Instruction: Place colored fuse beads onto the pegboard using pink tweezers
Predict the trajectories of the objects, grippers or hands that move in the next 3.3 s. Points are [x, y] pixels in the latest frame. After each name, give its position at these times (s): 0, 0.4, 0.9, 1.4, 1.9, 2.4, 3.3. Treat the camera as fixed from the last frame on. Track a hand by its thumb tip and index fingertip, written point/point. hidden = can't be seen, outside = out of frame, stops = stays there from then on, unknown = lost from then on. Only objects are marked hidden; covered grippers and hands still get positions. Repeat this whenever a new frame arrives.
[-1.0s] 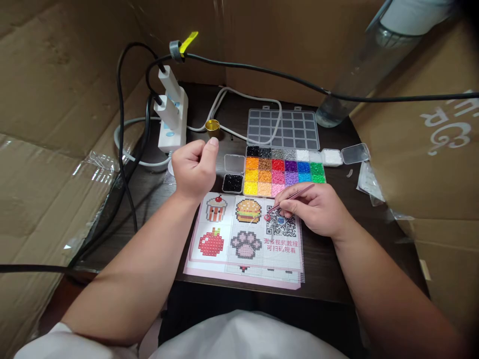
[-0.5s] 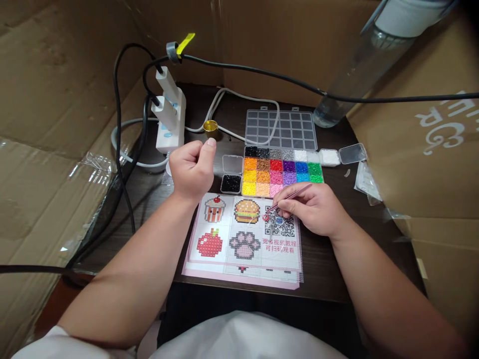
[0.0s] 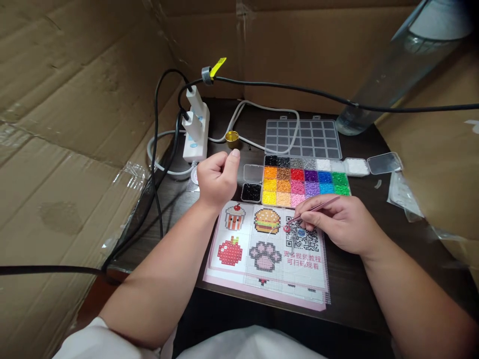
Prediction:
pink tweezers: [313, 209] [313, 209] [314, 210] [327, 192] [341, 179] stops
right hand: [300, 213]/[298, 219] [301, 213]/[297, 217] [300, 212]/[297, 218] [315, 192]/[310, 194] [327, 177]/[323, 173] stops

